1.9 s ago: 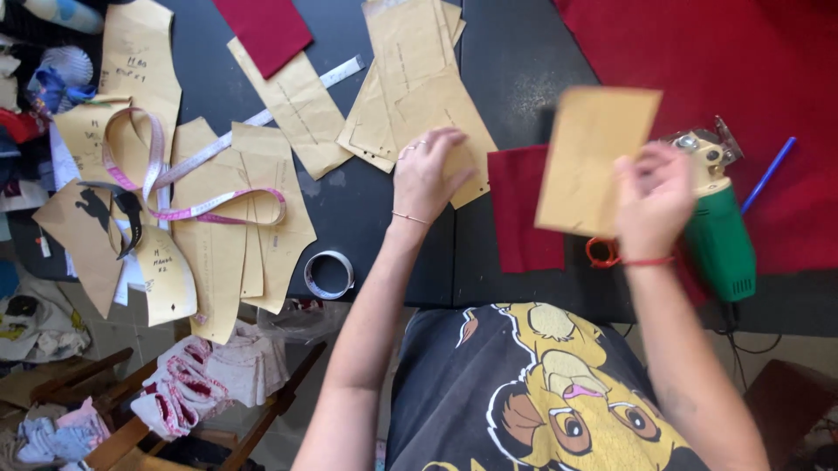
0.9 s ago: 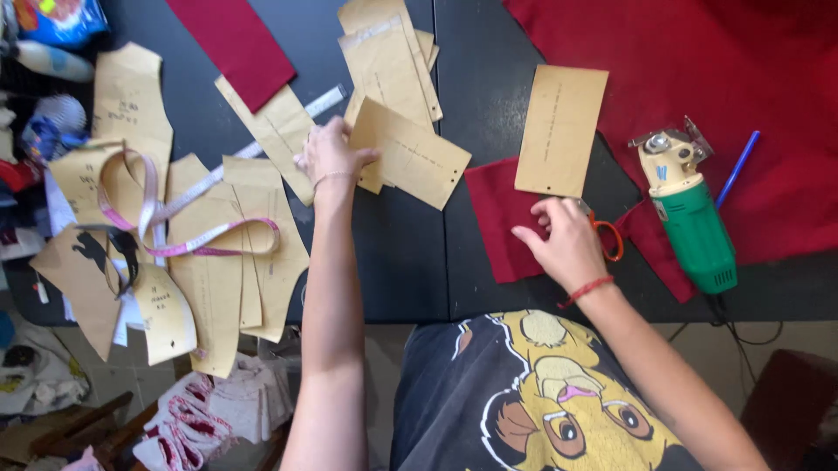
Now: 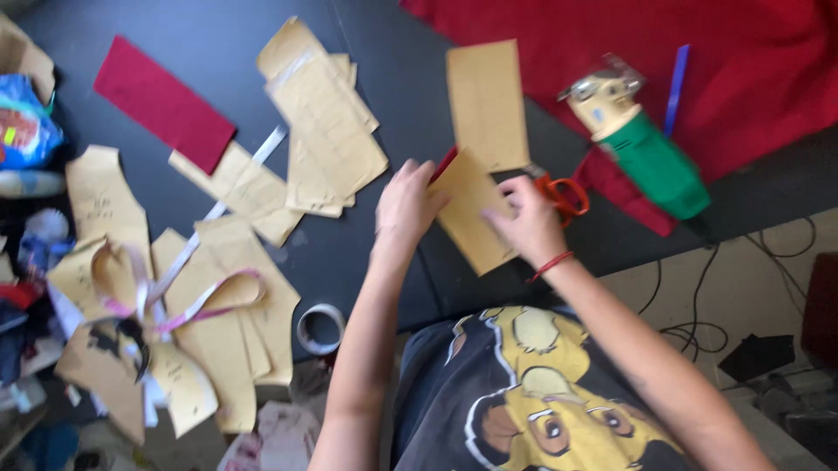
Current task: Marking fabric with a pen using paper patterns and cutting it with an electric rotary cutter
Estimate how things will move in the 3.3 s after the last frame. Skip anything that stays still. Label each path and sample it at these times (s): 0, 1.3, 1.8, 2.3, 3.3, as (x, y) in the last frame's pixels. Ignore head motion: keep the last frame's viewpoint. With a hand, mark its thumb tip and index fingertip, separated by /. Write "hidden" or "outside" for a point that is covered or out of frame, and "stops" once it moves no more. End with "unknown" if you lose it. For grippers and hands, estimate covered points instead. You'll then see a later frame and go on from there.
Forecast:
green electric rotary cutter: (639, 147) (639, 147) (639, 147) (639, 147) (592, 204)
orange-handled scissors: (555, 190) (555, 190) (555, 190) (555, 190) (498, 244)
short rectangular paper pattern: (487, 105) (487, 105) (487, 105) (487, 105) (413, 161)
small red fabric rectangle: (444, 164) outside outside outside outside
rectangular paper pattern: (474, 212) outside outside stops
left hand: (448, 202)/(433, 184) outside outside outside (489, 217)/(474, 167)
right hand: (484, 212)/(500, 188) outside outside outside (591, 246)/(612, 189)

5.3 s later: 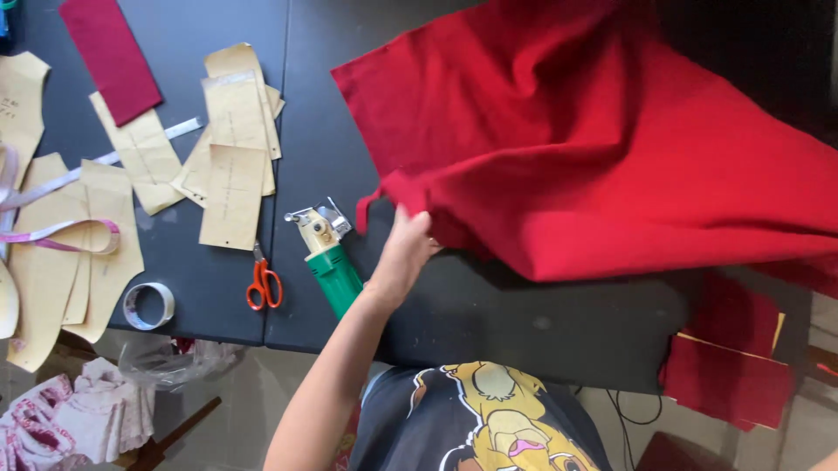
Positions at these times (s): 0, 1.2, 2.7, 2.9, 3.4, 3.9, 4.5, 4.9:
large red fabric sheet: (589, 157) (571, 147) (352, 114) (353, 105) stops
blue pen: hidden (827, 273) (418, 242) (421, 239) (417, 238) (407, 234) (377, 190) (469, 178)
short rectangular paper pattern: (233, 196) (233, 196) (233, 196) (233, 196) (242, 193) (323, 170) stops
paper pattern with taped end: (238, 115) (238, 115) (238, 115) (238, 115) (238, 115) (238, 115) (303, 87) (429, 127)
paper pattern with notched corner: (232, 60) (232, 60) (232, 60) (232, 60) (232, 60) (232, 60) (232, 60) (240, 93)
left hand: (440, 217)/(415, 204) (425, 182)/(412, 194) (368, 126)/(340, 88) (237, 182)/(186, 168) (230, 221)/(196, 210) (218, 169)/(183, 169) (255, 153)/(245, 136) (214, 122)/(180, 114)

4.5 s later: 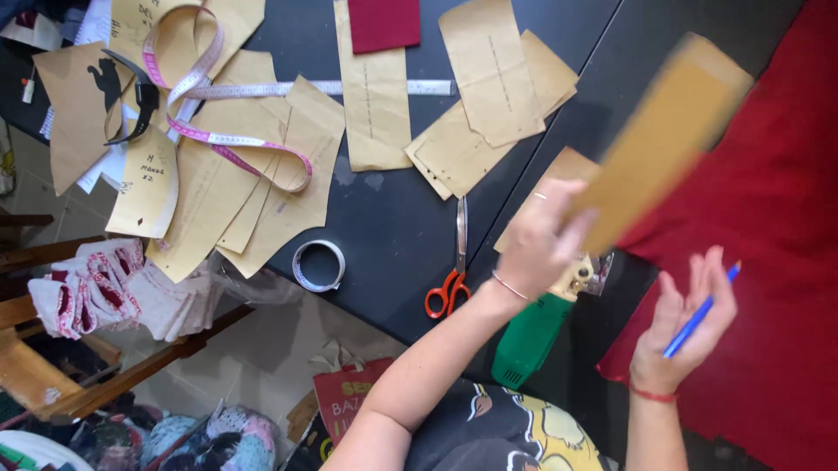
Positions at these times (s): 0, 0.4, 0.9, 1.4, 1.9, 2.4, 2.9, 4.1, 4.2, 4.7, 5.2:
blue pen: (700, 310) (791, 330) (722, 380) (702, 362) (750, 372) (823, 234) (790, 222) (689, 352) (694, 352) (775, 280) (798, 303)
paper pattern with taped end: (659, 144) (777, 251) (730, 332) (718, 321) (750, 330) (750, 330) (750, 330) (710, 322) (713, 318) (700, 319) (700, 319)
paper pattern with notched corner: (491, 71) (495, 70) (494, 64) (625, 163) (690, 235) (793, 180) (760, 175) (742, 200) stops
left hand: (588, 213)/(585, 188) (503, 124)/(472, 102) (497, 113)/(475, 75) (607, 216)/(591, 173) (645, 271)/(648, 232) (824, 449)/(794, 439) (763, 356)/(751, 352) (765, 397)/(781, 394) (776, 391)/(792, 388) (676, 325)/(718, 297) (677, 316)/(721, 292)
right hand: (676, 292)/(717, 270) (767, 298)/(813, 295) (720, 365)/(747, 357) (698, 346)/(733, 333) (766, 353)/(773, 336) (814, 213)/outside (776, 205)/(810, 194) (661, 343)/(704, 319) (665, 345)/(714, 316) (776, 268)/(780, 264) (799, 289)/(801, 285)

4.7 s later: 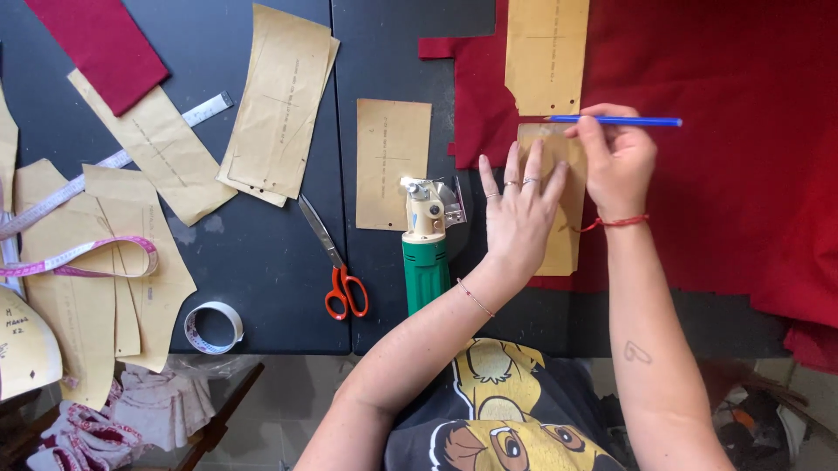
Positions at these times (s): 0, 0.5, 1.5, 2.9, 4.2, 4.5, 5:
blue pen: (615, 120) (651, 130) (623, 307) (721, 154) stops
paper pattern with taped end: (553, 199) (553, 199) (553, 199) (568, 263) outside stops
left hand: (545, 212)/(562, 168) (543, 203)/(566, 160) (532, 225)/(567, 158) (571, 326)/(583, 233) (490, 343)/(504, 344) (401, 344)/(410, 344) (403, 291)/(411, 287)
right hand: (583, 117)/(585, 110) (620, 123)/(621, 118) (605, 287)/(609, 278) (586, 258)/(606, 234) (534, 324)/(537, 310) (655, 217)/(671, 204) (399, 275)/(445, 224)

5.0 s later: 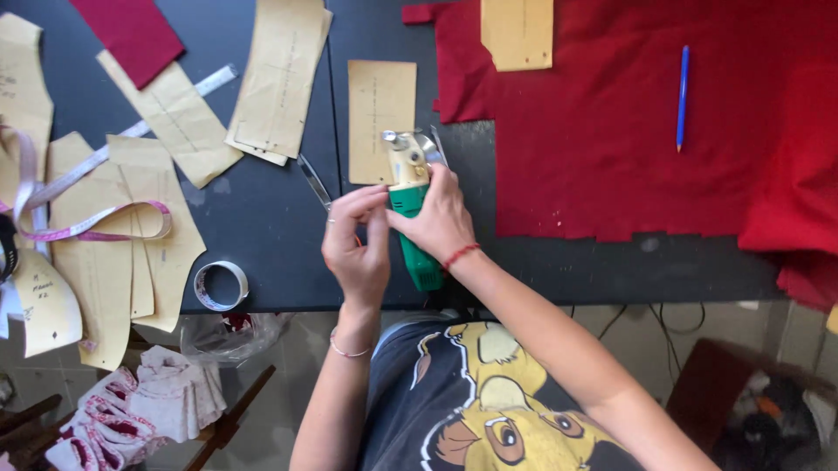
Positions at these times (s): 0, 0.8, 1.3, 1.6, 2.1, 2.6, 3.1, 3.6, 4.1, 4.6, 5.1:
green electric rotary cutter: (414, 209) (602, 340) (599, 294) (599, 262) (593, 175) (634, 125) (665, 55) (595, 49) (517, 48) (648, 178) (661, 248)
left hand: (379, 202)/(386, 196) (530, 240)/(542, 224) (532, 237)/(545, 228) (531, 238)/(542, 231) (528, 235)/(535, 231) (520, 217)/(530, 211) (531, 217)/(529, 215) (533, 216)/(528, 214) (528, 219)/(527, 214) (483, 261)/(496, 264) (489, 257)/(499, 242)
right hand: (385, 215)/(427, 170) (561, 341)/(585, 316) (553, 279)/(577, 274) (547, 248)/(570, 252) (533, 160)/(556, 173) (597, 123)/(604, 125) (653, 85)/(627, 55) (577, 78)/(556, 49) (493, 81)/(493, 58) (631, 218)/(614, 176) (648, 280)/(642, 241)

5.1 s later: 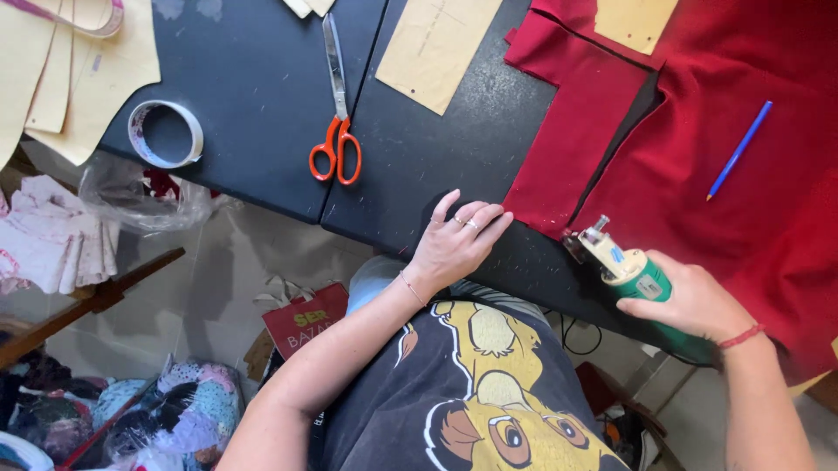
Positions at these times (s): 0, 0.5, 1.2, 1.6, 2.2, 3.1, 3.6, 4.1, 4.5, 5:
green electric rotary cutter: (635, 281) (636, 245) (594, 222) (576, 213) (523, 235) (543, 113) (559, 97) (655, 281) (680, 267) (674, 273)
thin red fabric scrap: hidden hidden hidden hidden hidden (488, 194) (488, 194) (529, 226) (545, 243) (493, 226)
left hand: (491, 228)/(509, 216) (494, 235)/(515, 221) (491, 234)/(508, 221) (485, 235)/(503, 222) (457, 100)/(481, 82) (504, 83)/(542, 44) (515, 66)/(525, 60) (491, 216)/(494, 209) (541, 237)/(534, 229) (480, 240)/(475, 217)
right hand: (621, 307)/(628, 269) (623, 275)/(624, 238) (580, 254)/(583, 218) (560, 246)/(568, 211) (482, 226)/(499, 231) (506, 63)/(517, 111) (521, 43)/(533, 92) (619, 277)/(668, 288) (637, 261)/(710, 267) (546, 175)/(595, 169)

